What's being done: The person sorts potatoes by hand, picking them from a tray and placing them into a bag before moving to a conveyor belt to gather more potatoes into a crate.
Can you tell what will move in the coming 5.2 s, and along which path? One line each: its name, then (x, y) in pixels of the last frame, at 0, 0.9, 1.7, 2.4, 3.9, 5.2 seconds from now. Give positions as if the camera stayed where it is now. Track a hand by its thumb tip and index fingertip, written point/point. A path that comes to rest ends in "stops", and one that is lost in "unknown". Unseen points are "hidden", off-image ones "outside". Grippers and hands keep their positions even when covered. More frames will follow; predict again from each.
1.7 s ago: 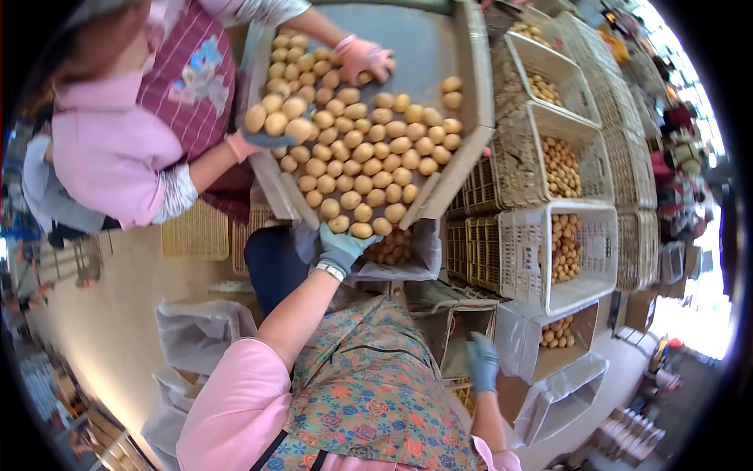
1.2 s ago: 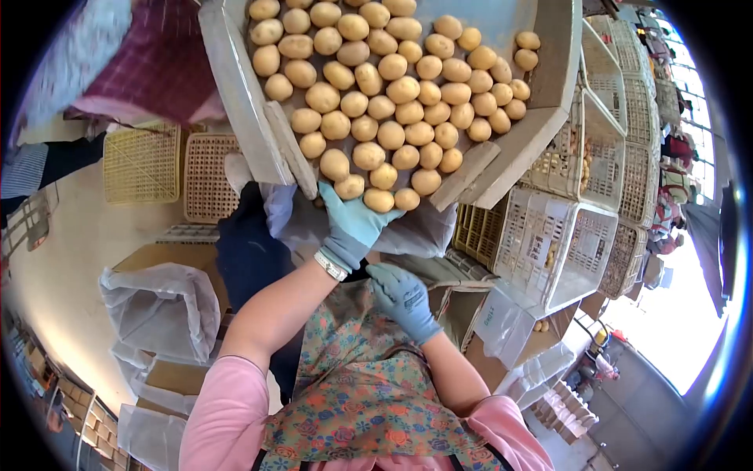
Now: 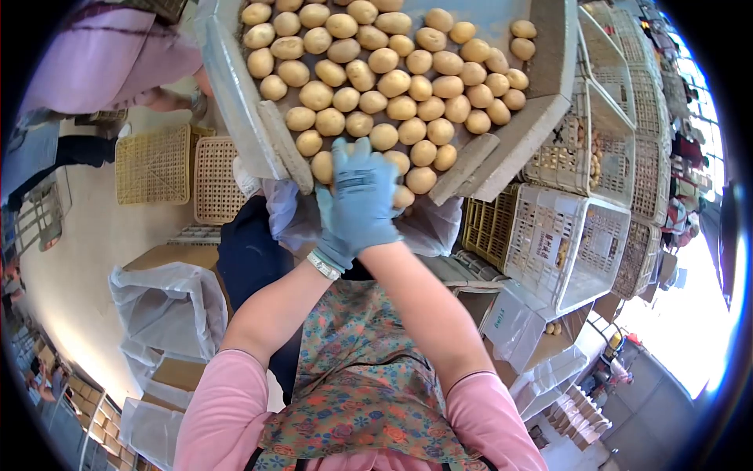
small yellow potato: hidden hidden hidden hidden (408, 180) (578, 336)
left hand: (319, 180)/(361, 162) (319, 177)/(347, 162) (320, 173)/(362, 158) (320, 173)/(362, 158) (321, 173)/(354, 154) (333, 167)/(366, 149)
right hand: (334, 175)/(341, 145) (409, 185)/(416, 153) (364, 238)/(357, 218) (382, 178)/(365, 139) (413, 171)/(418, 133) (556, 318)/(568, 313)

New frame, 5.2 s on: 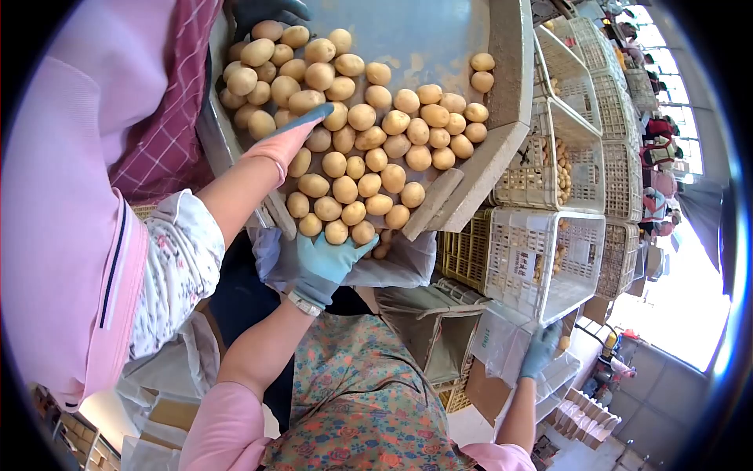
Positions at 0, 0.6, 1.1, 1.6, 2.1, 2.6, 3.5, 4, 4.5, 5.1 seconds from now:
left hand: (312, 213)/(341, 194) (298, 222)/(330, 200) (304, 212)/(332, 194) (315, 220)/(335, 200) (313, 217)/(333, 197) (305, 226)/(323, 211) (298, 199)/(335, 176) (358, 189)/(373, 186) (313, 186)/(348, 172) (310, 219)/(341, 199)
right hand: (539, 330)/(550, 323) (353, 183)/(348, 161) (517, 177)/(498, 149) (329, 172)/(322, 155) (426, 320)/(430, 309) (301, 207)/(293, 171) (397, 240)/(394, 212) (419, 240)/(415, 216) (418, 239)/(413, 214) (418, 239)/(411, 212)

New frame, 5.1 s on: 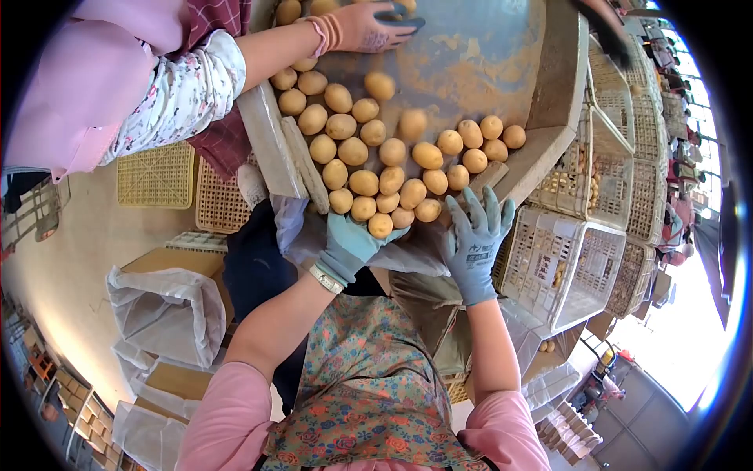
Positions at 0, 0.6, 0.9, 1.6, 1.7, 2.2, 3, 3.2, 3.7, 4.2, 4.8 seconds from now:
left hand: (346, 194)/(380, 177) (338, 190)/(382, 175) (339, 186)/(387, 177) (340, 186)/(386, 175) (339, 186)/(384, 174) (338, 187)/(382, 177) (339, 188)/(383, 177) (338, 188)/(383, 177) (342, 186)/(385, 175) (339, 179)/(381, 167) (340, 186)/(380, 170)
right hand: (454, 229)/(452, 201) (451, 219)/(452, 198) (454, 154)/(446, 125) (451, 138)/(466, 108) (445, 142)/(459, 107) (413, 159)/(411, 125) (413, 158)/(412, 123) (412, 158)/(413, 123) (414, 155)/(415, 122) (480, 170)/(487, 152) (485, 175)/(493, 159)

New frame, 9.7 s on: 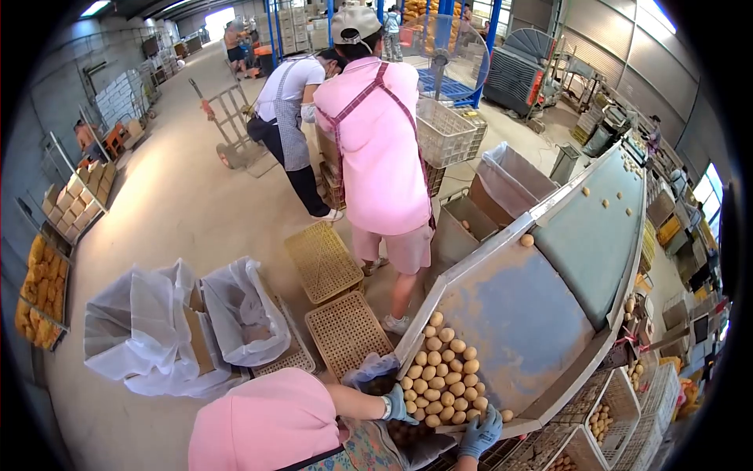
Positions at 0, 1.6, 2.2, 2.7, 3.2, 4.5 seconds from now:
oval tan potato: hidden (436, 433) (435, 432) (435, 430) outside hidden
left hand: (412, 379)/(419, 390) (414, 385)/(429, 392) (409, 384)/(423, 394) (412, 396)/(420, 395) (423, 412)/(430, 395) (404, 378)/(420, 388)
right hand: (477, 419)/(489, 408) (455, 436)/(449, 418) (419, 435)/(457, 415) (435, 429)/(437, 419) (495, 469)/(489, 470) (435, 410)/(446, 399)

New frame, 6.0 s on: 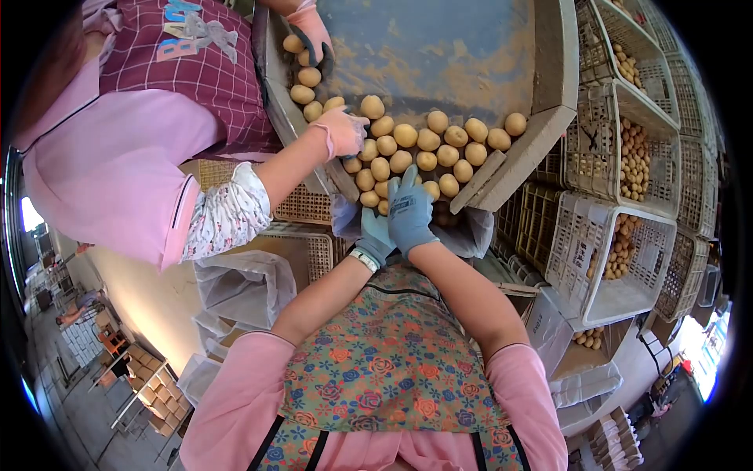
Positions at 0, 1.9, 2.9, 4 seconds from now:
yellow potato: (415, 181) (506, 237) hidden hidden
round tan potato: hidden hidden (423, 143) (387, 121)
right hand: (402, 204)/(400, 181) (495, 245)/(499, 245) (428, 188)/(425, 168) (377, 137)/(382, 102)

